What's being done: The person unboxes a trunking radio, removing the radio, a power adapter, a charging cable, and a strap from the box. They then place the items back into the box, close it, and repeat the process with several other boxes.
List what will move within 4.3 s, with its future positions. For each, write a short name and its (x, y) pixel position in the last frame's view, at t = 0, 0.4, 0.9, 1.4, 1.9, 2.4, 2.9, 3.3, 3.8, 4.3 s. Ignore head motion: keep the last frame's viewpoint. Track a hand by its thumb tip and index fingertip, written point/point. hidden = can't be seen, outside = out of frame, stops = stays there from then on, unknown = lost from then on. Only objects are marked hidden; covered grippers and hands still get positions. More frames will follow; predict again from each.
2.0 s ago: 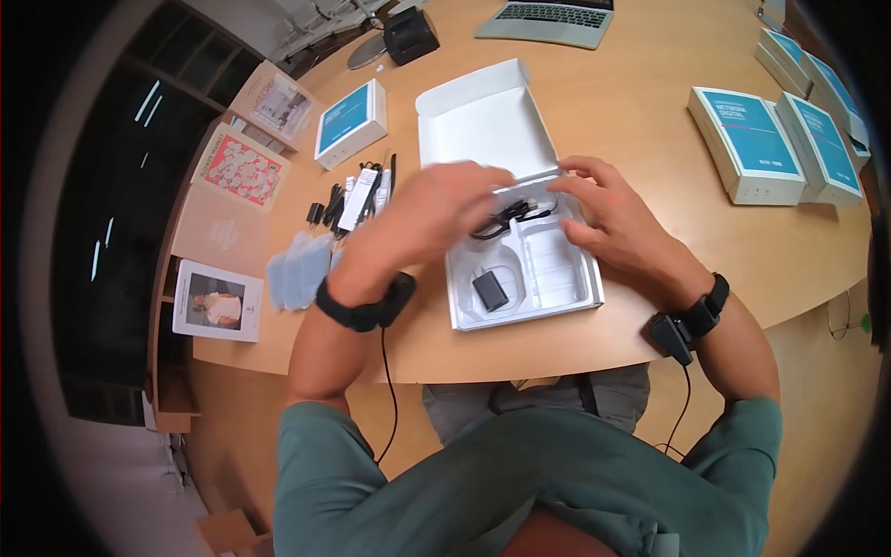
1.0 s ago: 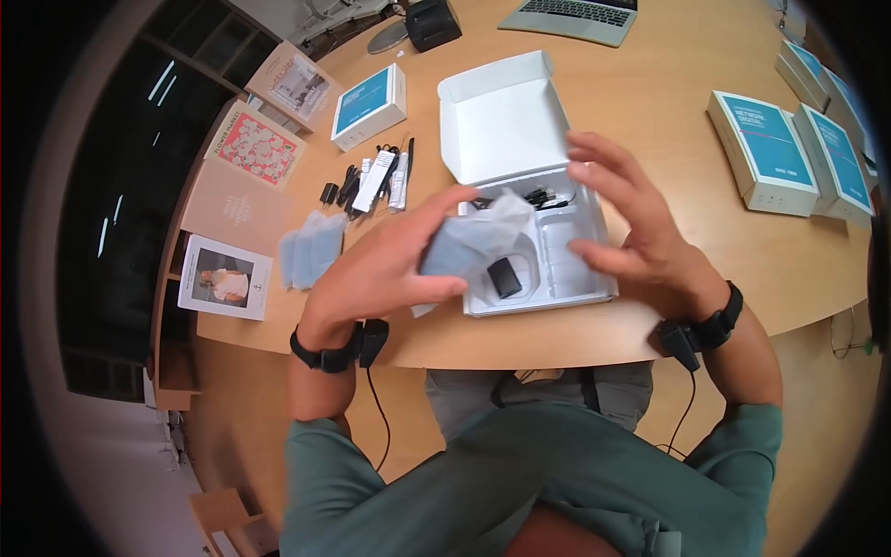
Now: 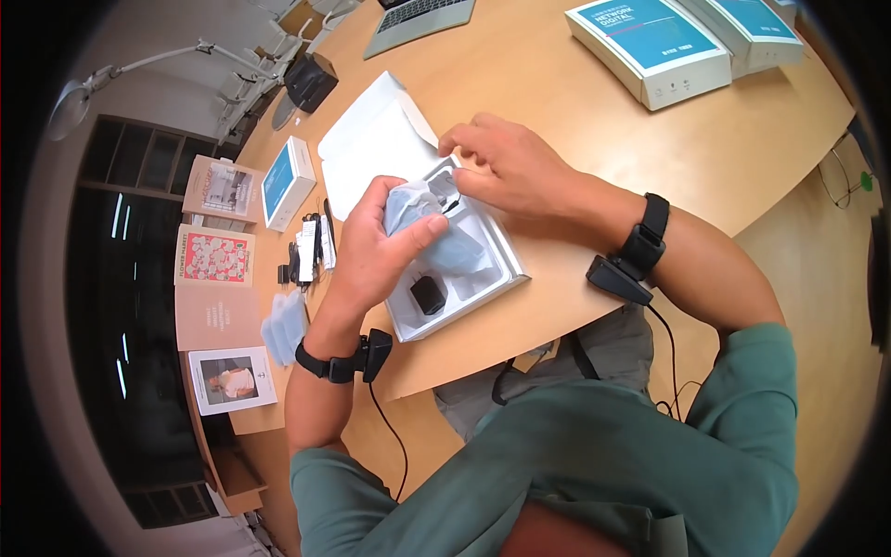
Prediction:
white and teal cardboard box: (448, 258) (448, 258) (448, 258) (435, 239) (425, 226) (426, 232) (442, 237) (410, 194) (412, 186) (405, 190)
radio in translucent bag: (437, 231) (462, 247) (461, 245) (461, 245) (461, 245) (461, 245) hidden hidden hidden hidden
left hand: (446, 220)/(422, 199) (475, 217)/(449, 204) (425, 230)/(419, 210) (331, 192)/(348, 173) (360, 228)/(356, 210) (353, 242)/(343, 210) (373, 253)/(380, 253) (345, 210)/(363, 176) (355, 245)/(333, 198) (414, 250)/(423, 224)
right hand: (464, 173)/(453, 156) (463, 193)/(447, 177) (462, 192)/(444, 157) (452, 186)/(443, 149) (456, 180)/(430, 130) (455, 188)/(437, 148) (454, 182)/(461, 153) (466, 160)/(445, 125) (448, 196)/(418, 147) (452, 192)/(421, 155)

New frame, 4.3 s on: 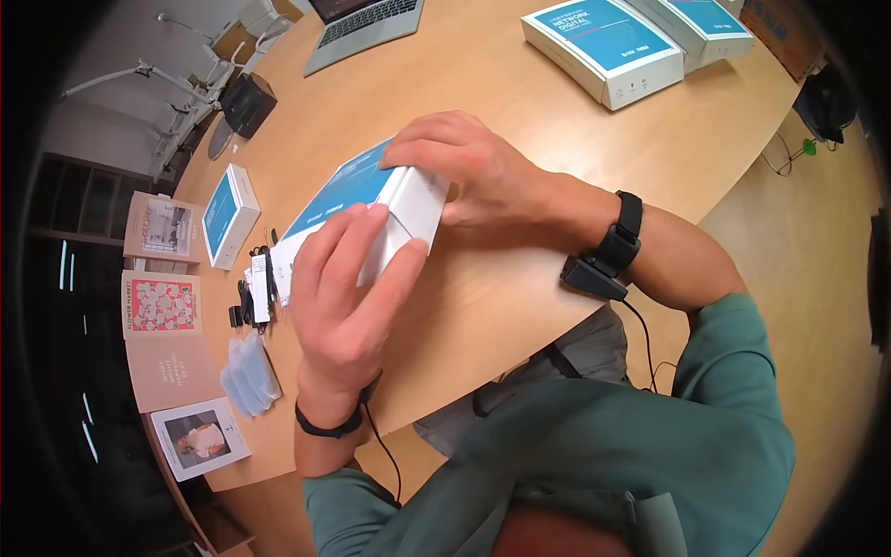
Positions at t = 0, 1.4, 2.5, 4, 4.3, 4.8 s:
white and teal cardboard box: (369, 209) (323, 214) (330, 223) (334, 210) (416, 201) (392, 213)
left hand: (396, 274)/(407, 244) (229, 242)/(231, 216) (247, 246)/(247, 222) (288, 248)/(264, 206) (378, 195)/(417, 162) (344, 152)/(378, 128)
right hand: (422, 206)/(389, 169) (420, 203)/(356, 139) (424, 216)/(367, 138) (412, 209)/(382, 109) (416, 235)/(371, 133) (418, 230)/(378, 124)

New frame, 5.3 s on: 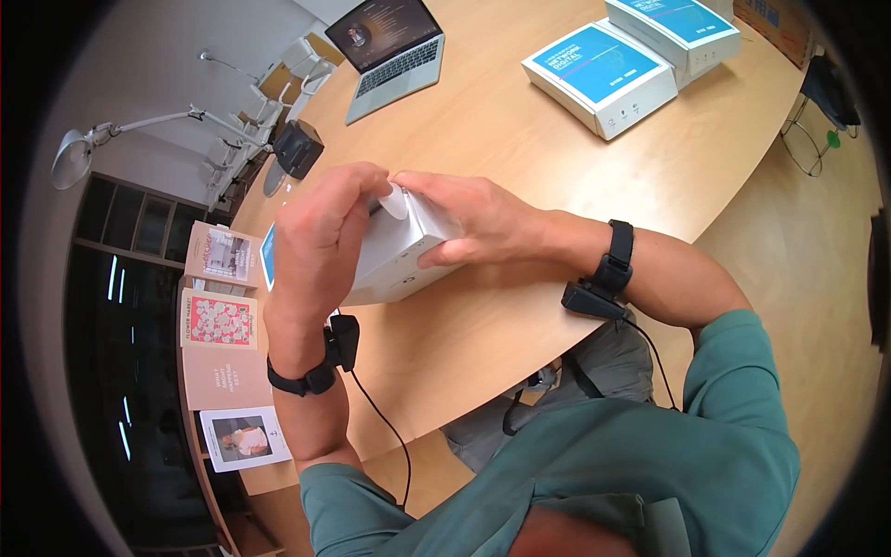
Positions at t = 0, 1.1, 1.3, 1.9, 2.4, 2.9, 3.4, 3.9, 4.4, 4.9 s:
white and teal cardboard box: (397, 244) (379, 247) (379, 247) (353, 243) (340, 252) (328, 226) (355, 247) (360, 250) (363, 237) (268, 213)
left hand: (359, 202)/(379, 186) (306, 271)/(305, 251) (316, 281)/(308, 255) (382, 288)/(369, 262) (370, 269)/(363, 253) (298, 267)/(305, 256) (334, 266)/(350, 254) (357, 265)/(345, 233) (356, 262)/(355, 248) (241, 261)/(241, 253)
right hand: (428, 261)/(393, 181) (424, 247)/(393, 182) (431, 245)/(399, 202) (452, 242)/(414, 197) (428, 211)/(431, 180) (427, 227)/(419, 193) (437, 257)/(390, 208) (438, 238)/(408, 198) (429, 249)/(408, 204) (432, 234)/(416, 201)

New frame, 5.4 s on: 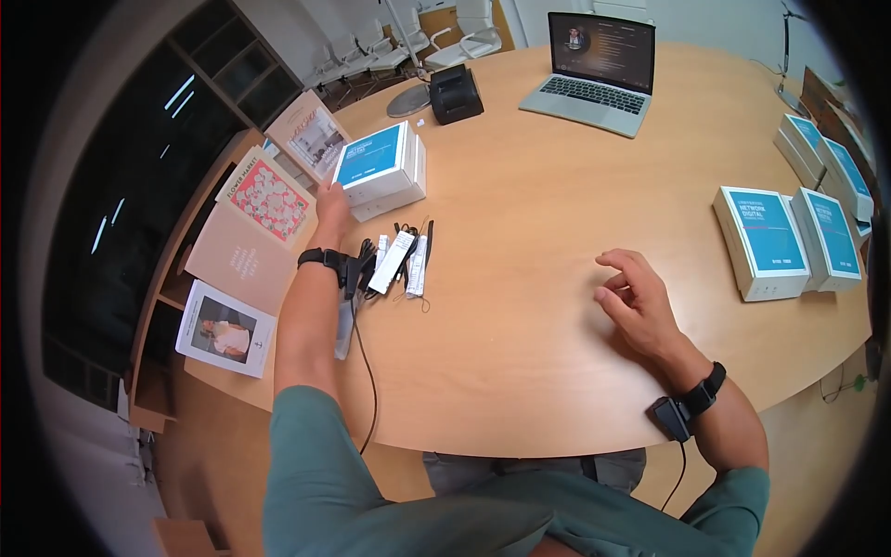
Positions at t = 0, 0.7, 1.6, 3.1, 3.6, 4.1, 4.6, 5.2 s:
white and teal cardboard box: (763, 240) (763, 240) (757, 242) (571, 289) (528, 302) (523, 307) (526, 324) (512, 314)
left hand: (335, 179)/(332, 175) (411, 179)/(415, 167) (558, 357)/(564, 328) (488, 258)/(501, 231) (430, 185)/(386, 167) (446, 201)/(415, 164) (486, 239)/(475, 215) (548, 419)/(542, 395)
right hand: (603, 291)/(601, 261) (604, 295)/(601, 269) (758, 253)/(775, 236) (628, 245)/(615, 228) (601, 286)/(595, 259) (594, 293)/(593, 282) (583, 313)/(597, 268) (597, 258)/(595, 227)

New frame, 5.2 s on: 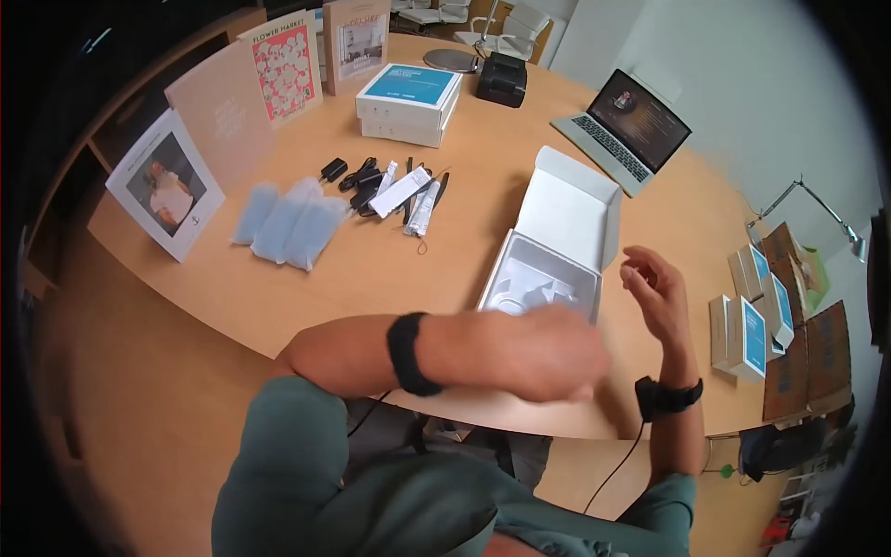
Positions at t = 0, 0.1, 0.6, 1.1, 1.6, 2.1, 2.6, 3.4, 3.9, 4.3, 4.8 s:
slim clear packet with white label: (423, 207) (423, 207) (422, 216) (476, 211) (560, 208) (541, 260) (536, 265) hidden hidden (554, 278) (554, 278)
black wrist strap: (440, 191) (440, 191) (440, 191) (440, 191) (440, 191) (440, 191) (440, 191) (431, 227) (484, 228) (552, 230) (566, 267)
left hand: (577, 382)/(571, 361) (566, 407)/(564, 388) (534, 382)/(541, 369) (487, 158)/(491, 150) (543, 159)/(530, 155) (561, 392)/(566, 382) (551, 409)/(553, 403) (554, 391)/(555, 385) (515, 241)/(518, 219) (545, 229)/(539, 221) (536, 249)/(531, 248)
right hand: (620, 271)/(622, 248) (599, 247)/(596, 230) (435, 206)/(423, 206) (458, 153)/(453, 152) (560, 200)/(553, 189) (549, 269)/(552, 260) (522, 237)/(522, 234) (460, 224)/(461, 225) (461, 194)/(456, 188) (558, 241)/(554, 238) (589, 278)/(589, 276)

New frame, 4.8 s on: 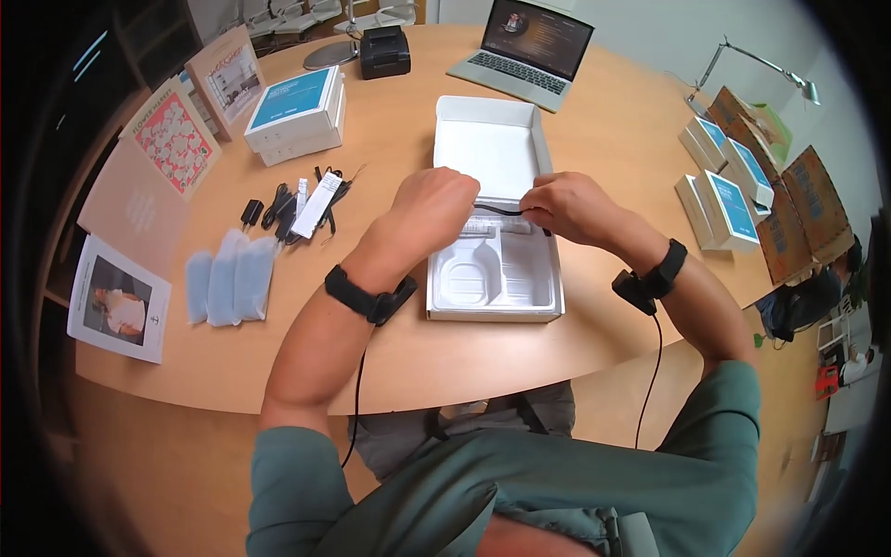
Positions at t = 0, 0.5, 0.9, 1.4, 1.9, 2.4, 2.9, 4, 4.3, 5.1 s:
coiled black charging cable: (338, 191) (338, 191) (338, 191) (338, 191) (323, 189) (319, 175) (516, 221) (491, 221) stops
black power adapter: (252, 212) (252, 212) (252, 212) (252, 212) (252, 212) (252, 212) (252, 212) hidden hidden (470, 277)
left hand: (463, 204)/(457, 205) (452, 214)/(454, 218) (510, 243)/(497, 234) (462, 321)/(461, 303) (405, 319)/(398, 296) (394, 304)/(388, 273) (409, 198)/(398, 162) (301, 156)/(296, 154) (283, 204)/(276, 202) (469, 280)/(465, 263)
right hand: (529, 211)/(529, 209) (526, 218)/(530, 219) (477, 184)/(476, 181) (343, 188)/(304, 185) (327, 180)/(320, 183) (328, 175)/(324, 166) (496, 201)/(497, 194) (558, 200)/(558, 197) (559, 203)/(554, 203) (544, 225)/(537, 207)

